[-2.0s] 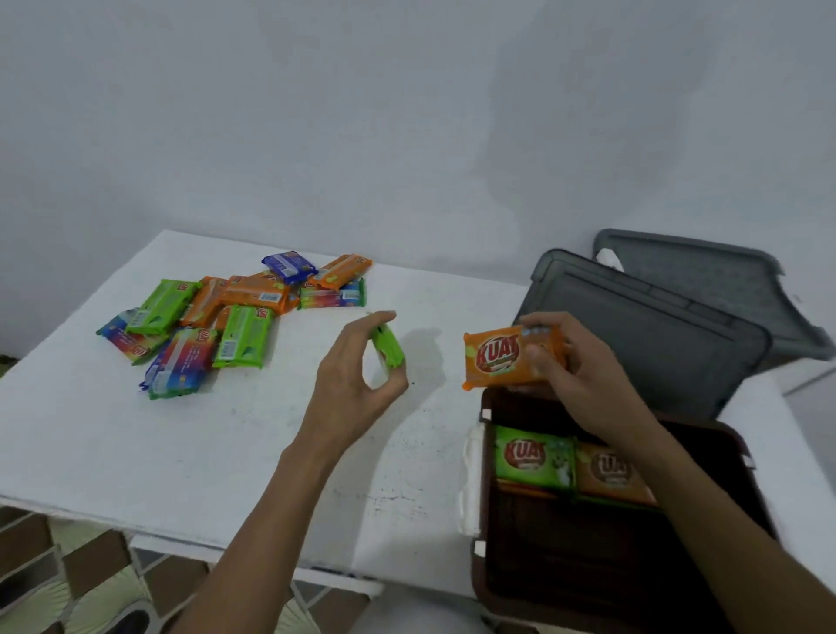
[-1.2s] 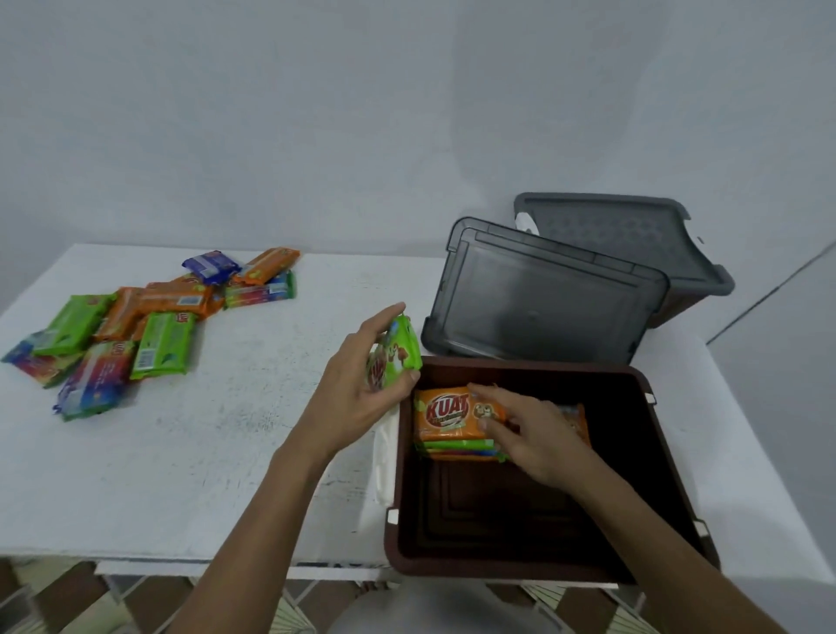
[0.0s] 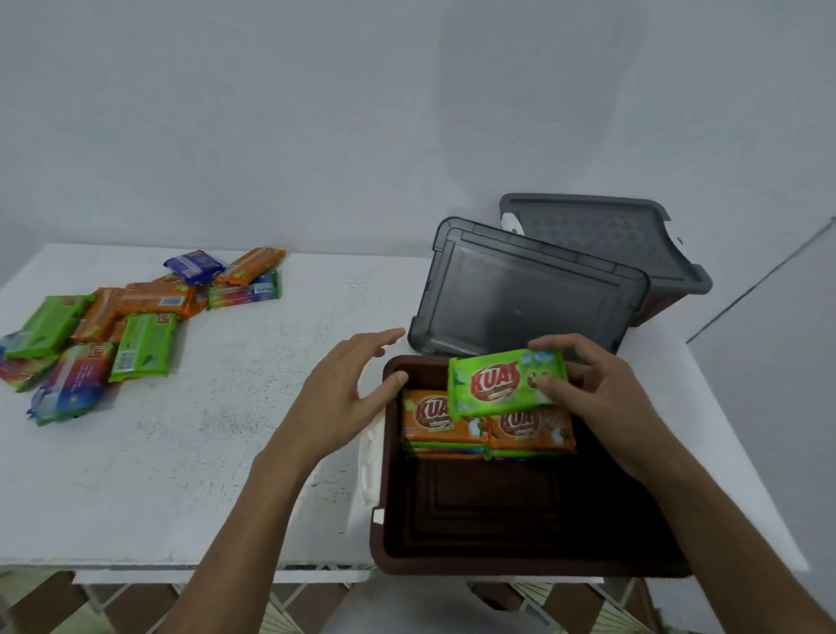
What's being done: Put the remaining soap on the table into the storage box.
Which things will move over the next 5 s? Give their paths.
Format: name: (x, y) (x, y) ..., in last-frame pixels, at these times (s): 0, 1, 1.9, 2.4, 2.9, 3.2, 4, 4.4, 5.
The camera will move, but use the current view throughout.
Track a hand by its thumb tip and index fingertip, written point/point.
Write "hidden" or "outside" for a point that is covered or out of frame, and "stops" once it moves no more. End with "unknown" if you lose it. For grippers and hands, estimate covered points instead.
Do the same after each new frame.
green soap packet: (507, 382) (528, 423) hidden hidden hidden hidden (503, 429) stops
orange soap packet: (251, 265) (251, 265) (251, 265) (245, 261) (259, 259) (278, 266) (464, 358) (472, 406) (445, 409)
orange soap packet: (155, 299) (155, 299) (155, 299) (159, 297) (163, 288) (167, 266) (335, 335) (363, 370) (377, 370)
left hand: (404, 373)/(402, 328) (403, 392)/(410, 360) (159, 301)/(167, 280) (139, 312)/(168, 272) (155, 304)/(160, 268) (160, 280)/(172, 253) (309, 325)/(332, 308) (361, 373)/(370, 343) (376, 368)/(384, 337)
right hand: (537, 380)/(532, 352) (551, 409)/(547, 388) (237, 278)/(237, 260) (228, 281)/(230, 260) (248, 268)/(253, 253) (278, 252)/(271, 243) (485, 352)/(472, 336) (489, 411)/(479, 386) (469, 394)/(461, 370)

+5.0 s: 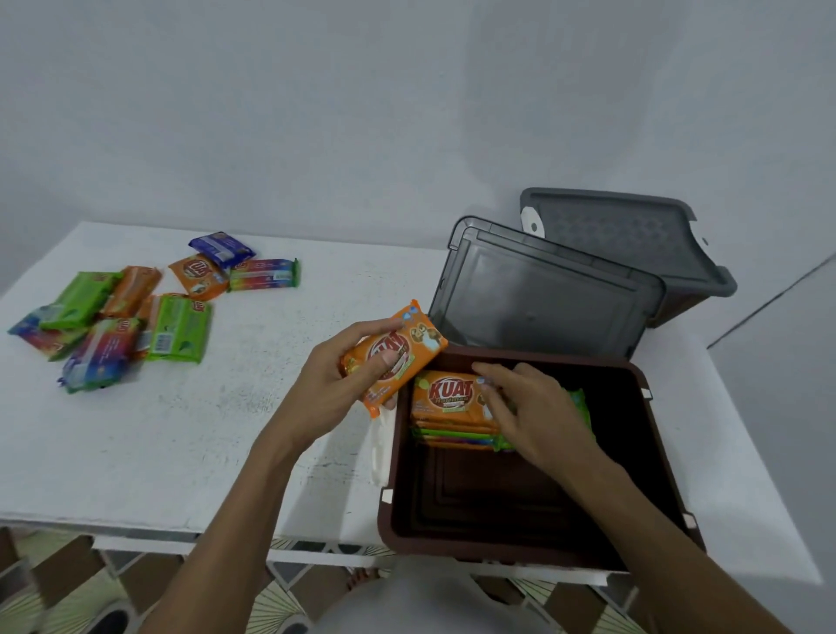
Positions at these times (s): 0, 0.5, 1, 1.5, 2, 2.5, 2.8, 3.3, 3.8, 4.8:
orange soap packet: (392, 356) (454, 365) (579, 393) (541, 400) stops
green soap packet: (179, 327) (179, 327) (179, 327) (179, 327) (179, 327) (179, 327) (179, 327) (179, 317) (244, 297) (496, 466)
rainbow soap packet: (102, 353) (102, 353) (102, 353) (102, 353) (102, 353) (102, 353) (102, 353) (108, 346) (126, 333) (407, 360)
left hand: (391, 351)/(400, 323) (447, 343)/(445, 301) (402, 366)/(416, 352) (397, 374)/(412, 359) (395, 376)/(411, 357) (284, 377)/(289, 359) (146, 368)/(128, 347) (126, 367)/(89, 345) (140, 340)/(95, 308) (398, 377)/(402, 320)
right hand: (482, 384)/(475, 359) (496, 360)/(482, 329) (613, 396)/(602, 364) (568, 398)/(560, 374) (563, 398)/(566, 374) (379, 324)/(379, 306) (216, 324)/(218, 300) (191, 345)/(156, 326) (257, 289)/(239, 269) (522, 465)/(501, 428)

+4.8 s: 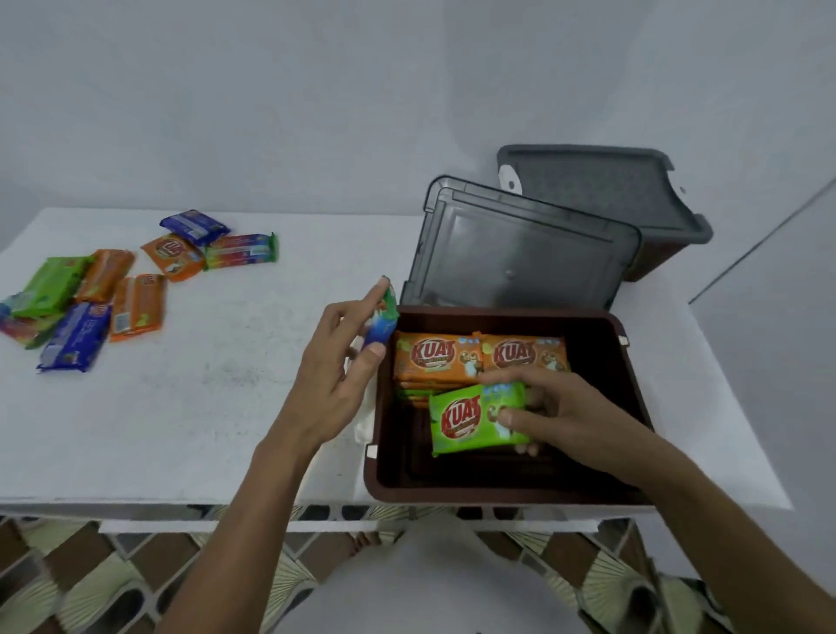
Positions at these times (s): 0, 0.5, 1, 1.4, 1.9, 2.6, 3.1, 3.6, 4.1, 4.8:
green soap packet: (477, 417) (442, 427) stops
rainbow soap packet: (381, 318) (389, 316) (395, 334) (420, 355) (486, 385) (524, 428) stops
left hand: (374, 336)/(376, 280) (378, 335)/(385, 283) (392, 344)/(398, 289) (432, 394)/(414, 293) (441, 387)/(427, 310) (413, 372)/(408, 335) (407, 375)/(408, 347) (254, 333)/(256, 311) (163, 312)/(129, 303) (166, 317)/(131, 305)
right hand: (501, 414)/(480, 380) (466, 431)/(447, 410) (469, 435)/(451, 404) (480, 337)/(463, 315) (523, 383)/(503, 347) (546, 429)/(532, 399) (527, 443)/(523, 407) (336, 275)/(342, 259) (231, 259)/(232, 236) (243, 269)/(252, 257)

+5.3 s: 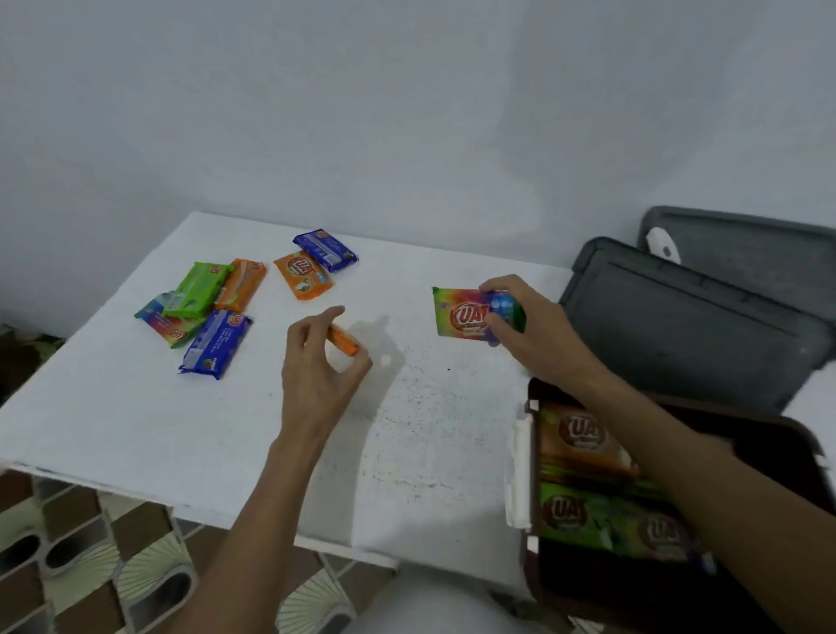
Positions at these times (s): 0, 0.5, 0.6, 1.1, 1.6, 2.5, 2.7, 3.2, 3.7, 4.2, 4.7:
rainbow soap packet: (477, 314) (669, 442) (690, 473) (627, 528) (580, 516) stops
orange soap packet: (342, 340) (505, 403) (527, 417) (553, 427) (552, 430) (568, 434) (594, 445) (725, 540) (671, 527) (673, 533) (674, 539)
left hand: (366, 352)/(341, 309) (522, 431)/(536, 361) (546, 446)/(568, 374) (576, 465)/(581, 391) (579, 470)/(579, 393) (590, 480)/(579, 377) (629, 500)/(614, 392) (579, 448)/(565, 400) (569, 444)/(558, 406) (567, 444)/(558, 414) (436, 352)/(440, 334)
right hand: (486, 314)/(483, 289) (703, 440)/(675, 404) (726, 482)/(694, 433) (642, 539)/(620, 491) (604, 528)/(585, 474) (618, 446)/(603, 404) (638, 463)/(621, 417) (782, 553)/(757, 505) (721, 536)/(702, 507) (705, 529)/(691, 505) (511, 323)/(510, 314)

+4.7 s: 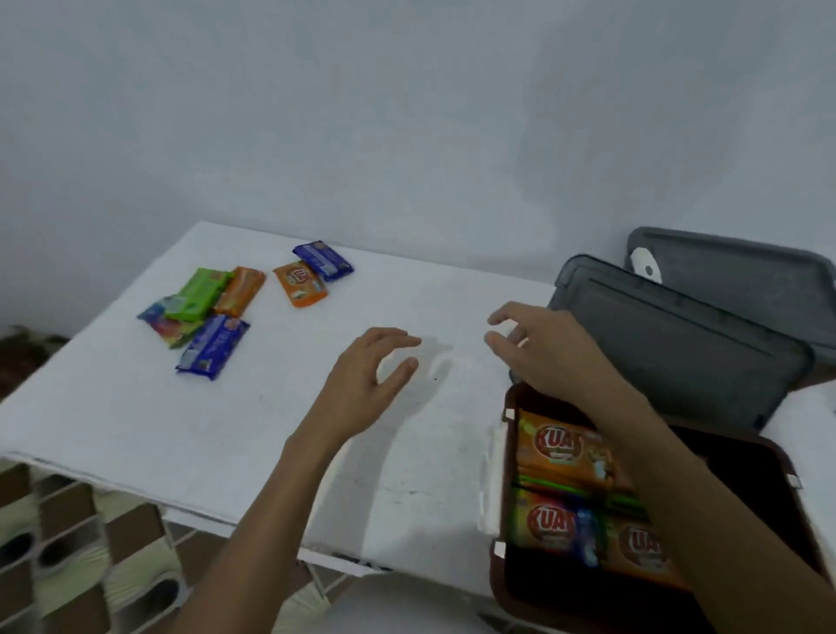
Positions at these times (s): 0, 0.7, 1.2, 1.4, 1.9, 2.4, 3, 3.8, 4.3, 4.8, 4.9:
blue soap packet: (323, 260) (313, 252) (331, 257) (354, 261) (407, 283) (507, 317) (626, 526) (553, 518) stops
orange soap packet: (300, 282) (304, 280) (301, 280) (303, 292) (323, 330) (401, 346) (505, 412) (516, 418) (553, 430) (662, 487) (689, 519)
left hand: (415, 358)/(421, 341) (312, 282)/(291, 259) (311, 285)/(292, 249) (307, 293)/(293, 260) (317, 323)/(315, 301) (398, 343)/(384, 309) (493, 412)/(481, 364) (502, 415)/(489, 368) (529, 424)/(525, 366) (527, 424)/(538, 390) (520, 430)/(531, 397)
right hand: (487, 331)/(488, 323) (318, 269)/(325, 253) (342, 269)/(344, 255) (367, 265)/(368, 252) (406, 290)/(410, 293) (530, 312)/(521, 290) (661, 519)/(637, 477) (575, 540)/(566, 477) (600, 453)/(594, 401) (707, 491)/(684, 448) (731, 522)/(703, 480)

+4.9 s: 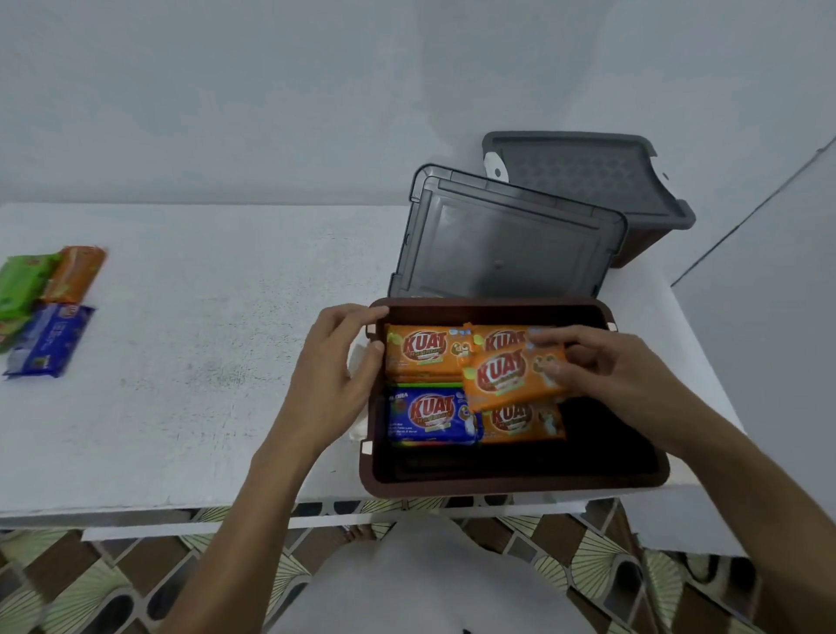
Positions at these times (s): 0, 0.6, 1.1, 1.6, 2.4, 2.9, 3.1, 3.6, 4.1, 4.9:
orange soap packet: (515, 374) (516, 410) (517, 411) hidden hidden hidden hidden (521, 407) (521, 407) hidden
orange soap packet: (73, 275) (73, 275) (73, 275) (73, 275) (74, 276) (106, 286) (130, 267) (258, 243) (446, 327) (432, 408)
blue soap packet: (48, 340) (48, 340) (48, 340) (48, 340) (70, 339) (67, 341) (59, 343) (126, 324) (296, 326) (358, 340)
left hand: (376, 339)/(383, 307) (388, 358)/(394, 336) (388, 358)/(393, 340) (178, 366)/(182, 343) (69, 360)/(29, 344) (67, 361)/(24, 344) (61, 359)/(11, 339) (125, 326)/(85, 282) (306, 329)/(302, 282) (378, 352)/(375, 300)
right hand: (550, 368)/(530, 341) (546, 409)/(530, 375) (522, 400)/(517, 370) (273, 287)/(274, 268) (46, 300)/(59, 262) (94, 297)/(89, 259) (96, 258)/(98, 246) (238, 204)/(231, 217) (452, 296)/(443, 279) (461, 410)/(447, 382)

